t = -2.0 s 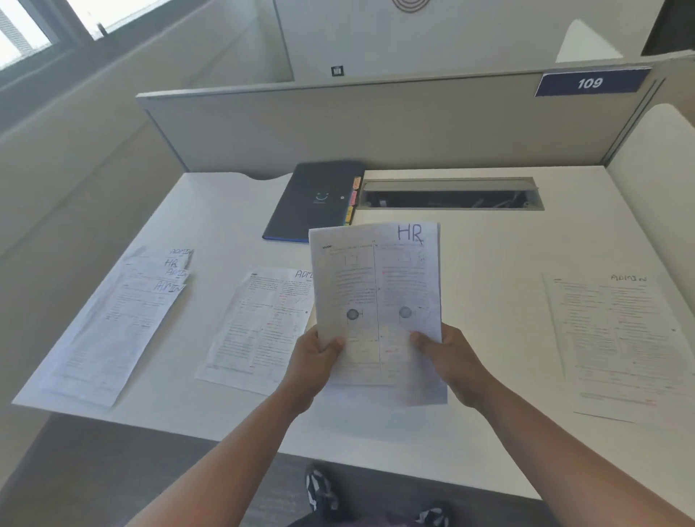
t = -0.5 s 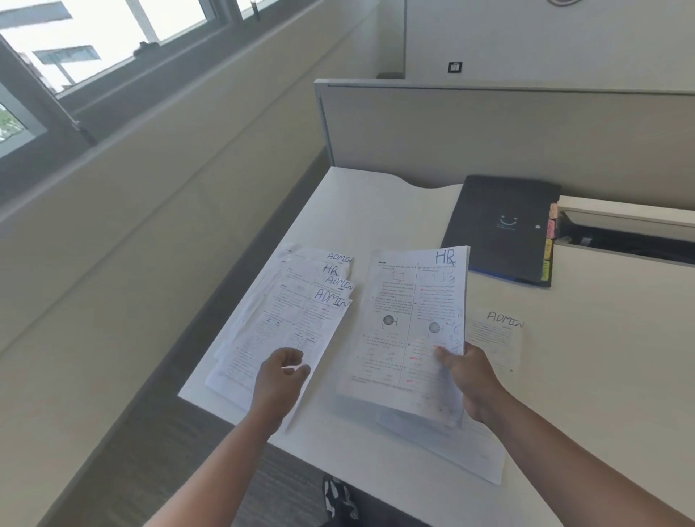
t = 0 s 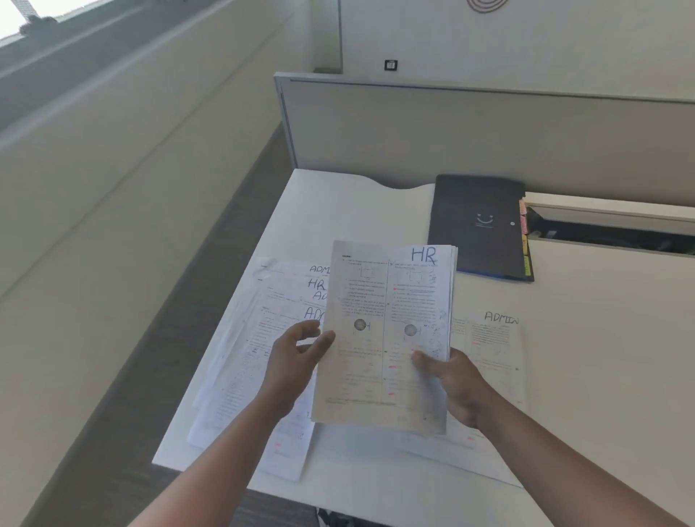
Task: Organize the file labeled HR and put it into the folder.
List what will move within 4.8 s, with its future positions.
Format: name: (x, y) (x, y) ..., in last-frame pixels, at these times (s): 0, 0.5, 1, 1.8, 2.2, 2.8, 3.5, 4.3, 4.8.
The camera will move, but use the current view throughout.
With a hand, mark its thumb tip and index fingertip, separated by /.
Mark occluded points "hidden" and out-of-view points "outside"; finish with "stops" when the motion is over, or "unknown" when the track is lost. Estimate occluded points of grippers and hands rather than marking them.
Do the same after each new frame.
stack of papers labeled HR: (386, 335) (373, 351) (377, 346) (377, 345) (378, 353) (381, 355) (379, 359) (387, 358) (396, 344)
left hand: (328, 331)/(321, 326) (315, 333)/(313, 336) (326, 335)/(322, 332) (323, 331)/(320, 338) (320, 342)/(315, 344) (325, 344)/(327, 333) (321, 355)/(317, 348) (335, 345)/(340, 336) (342, 322)/(345, 321)
right hand: (411, 359)/(404, 350) (433, 352)/(427, 347) (445, 340)/(432, 337) (450, 339)/(435, 333) (458, 334)/(446, 324) (452, 339)/(436, 330) (451, 343)/(437, 332) (440, 346)/(424, 336) (444, 337)/(428, 328)

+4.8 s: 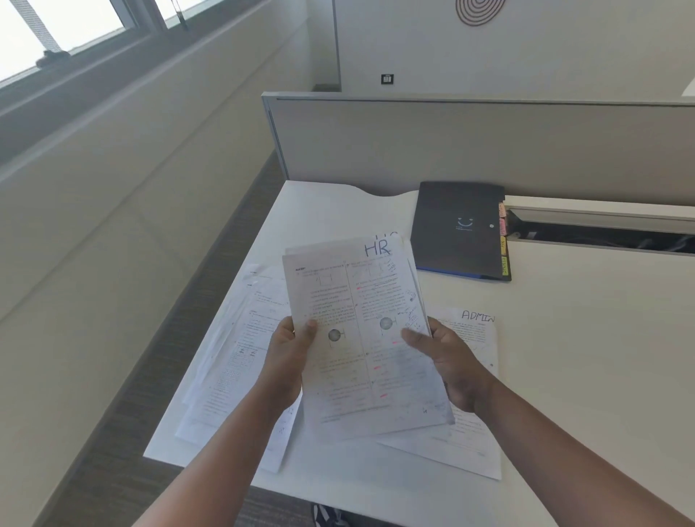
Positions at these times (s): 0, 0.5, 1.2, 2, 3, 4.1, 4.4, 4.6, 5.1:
stack of papers labeled HR: (364, 339) (383, 327) (388, 331) (355, 351) (310, 354) (312, 346) (312, 345) (316, 339) (375, 319)
single sheet labeled HR: hidden (269, 291) (269, 291) (269, 291) (239, 337) (239, 329) (217, 278) (191, 259) (274, 330)
left hand: (314, 319)/(318, 319) (316, 318)/(339, 313) (313, 318)/(340, 311) (251, 346)/(224, 333) (225, 327)/(222, 336) (222, 309)/(221, 315) (183, 278)/(189, 275) (142, 249)/(154, 241) (231, 279)/(241, 285)
right hand: (408, 331)/(394, 323) (424, 346)/(408, 327) (412, 351)/(408, 337) (367, 351)/(368, 345) (326, 357)/(324, 351) (329, 348)/(327, 345) (328, 349)/(327, 345) (332, 342)/(332, 338) (363, 330)/(368, 321)

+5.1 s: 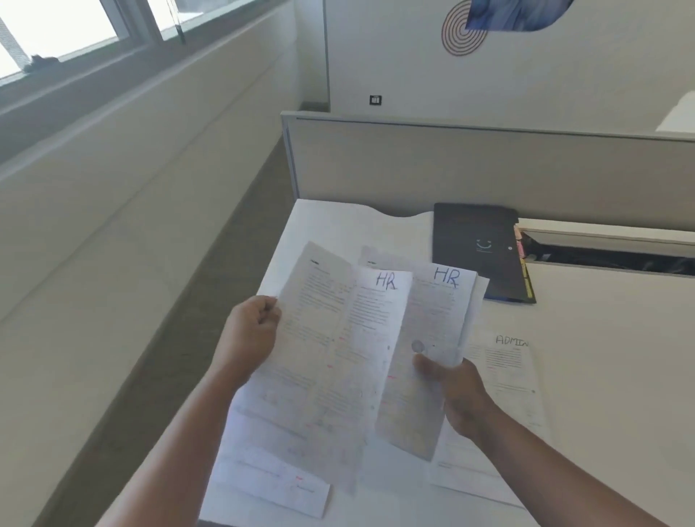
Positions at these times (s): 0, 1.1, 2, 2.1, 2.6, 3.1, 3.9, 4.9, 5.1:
stack of papers labeled HR: (424, 348) (545, 369) (534, 351) (531, 352) (536, 348) (537, 352) (541, 357) stops
single sheet labeled HR: (326, 364) (489, 396) (492, 403) (487, 398) (497, 406) (507, 410) (509, 416) (510, 424) (504, 425)
left hand: (275, 309)/(287, 315) (437, 349)/(445, 353) (437, 352)/(439, 359) (428, 353)/(430, 361) (445, 361)/(448, 360) (457, 364)/(460, 362) (455, 358)/(459, 352) (460, 364)/(469, 369) (456, 369)/(463, 373)
right hand: (413, 360)/(414, 350) (554, 369)/(530, 364) (547, 373)/(526, 373) (549, 369)/(526, 367) (553, 374)/(533, 370) (550, 383)/(536, 378) (552, 393)/(533, 385) (559, 384)/(536, 383) (569, 372)/(540, 373)

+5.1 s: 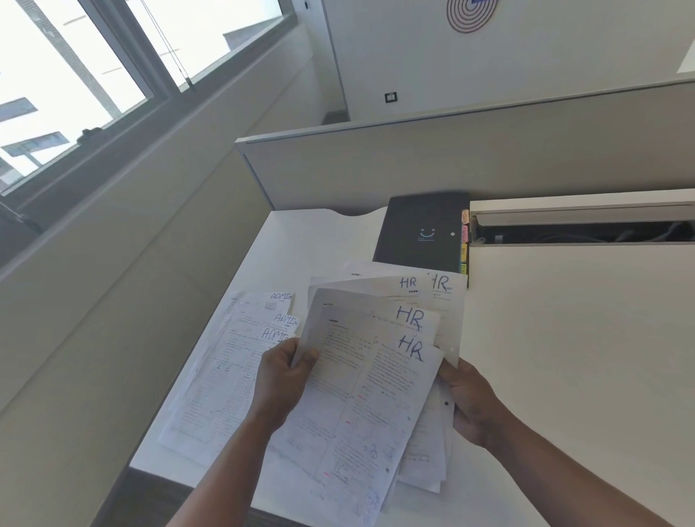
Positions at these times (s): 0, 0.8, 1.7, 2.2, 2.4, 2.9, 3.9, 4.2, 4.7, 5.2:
stack of papers labeled HR: (402, 342) (405, 357) (389, 382) (389, 388) (390, 398) (479, 396) (619, 348) (613, 344) (595, 347) (607, 339)
single sheet labeled HR: (353, 400) (344, 400) (363, 397) (369, 402) (371, 411) (465, 407) (619, 352) (613, 347) (595, 351) (607, 343)
left hand: (314, 351)/(319, 354) (307, 357)/(314, 356) (315, 356)/(327, 347) (325, 357)/(336, 350) (334, 365)/(345, 360) (417, 350)/(410, 336) (524, 326)/(557, 315) (531, 337)/(552, 334) (537, 362)/(566, 355) (561, 373)/(577, 375)
right hand: (424, 352)/(410, 355) (441, 352)/(433, 340) (419, 375)/(410, 363) (424, 384)/(412, 375) (425, 399)/(415, 390) (536, 386)/(518, 372) outside (689, 410)/(674, 409) (674, 415)/(663, 415) (680, 417)/(676, 428)

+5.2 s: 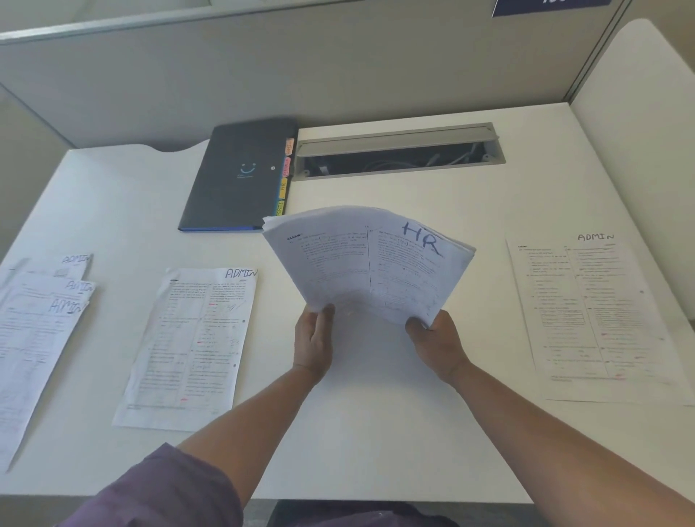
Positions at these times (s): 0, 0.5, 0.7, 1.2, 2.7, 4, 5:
stack of papers labeled HR: (369, 266) (365, 268) (380, 268) (363, 273) (311, 310) (339, 192) (339, 200)
single sheet labeled HR: (369, 269) (365, 272) (380, 272) (362, 278) (311, 310) (339, 192) (339, 200)
left hand: (327, 305)/(341, 304) (318, 292)/(316, 289) (308, 286)/(315, 277) (298, 284)/(311, 271) (228, 223)/(249, 215) (253, 236)/(244, 207) (223, 199)/(236, 204)
right hand: (415, 326)/(419, 334) (418, 328)/(412, 330) (415, 306)/(402, 298) (415, 295)/(401, 283) (355, 318)/(343, 310) (347, 219)/(346, 209) (348, 222)/(350, 215)

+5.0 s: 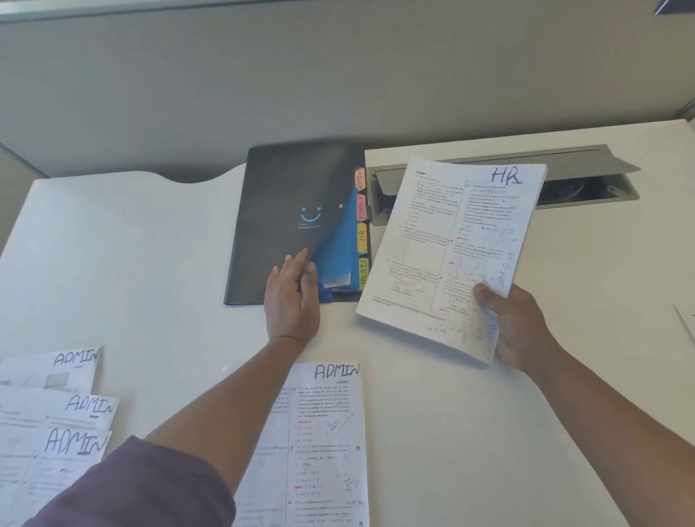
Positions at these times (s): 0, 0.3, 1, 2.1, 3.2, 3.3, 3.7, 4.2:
stack of papers labeled HR: (453, 258) (458, 250) (426, 214) (379, 209) (364, 267) hidden hidden hidden
single sheet labeled HR: (453, 258) (458, 250) (426, 214) (379, 209) hidden hidden hidden hidden
left hand: (302, 267)/(306, 263) (279, 264)/(294, 295) (277, 266)/(284, 298) (277, 266)/(288, 295) (300, 270)/(313, 263) (298, 270)/(313, 269) (295, 270)/(311, 273) (315, 270)/(321, 264)
right hand: (474, 291)/(467, 276) (475, 288)/(470, 272) (455, 244)/(448, 236) (387, 225)/(381, 218) (356, 245)/(346, 246) (351, 244)/(338, 247) (349, 253)/(332, 250) (359, 245)/(345, 244)

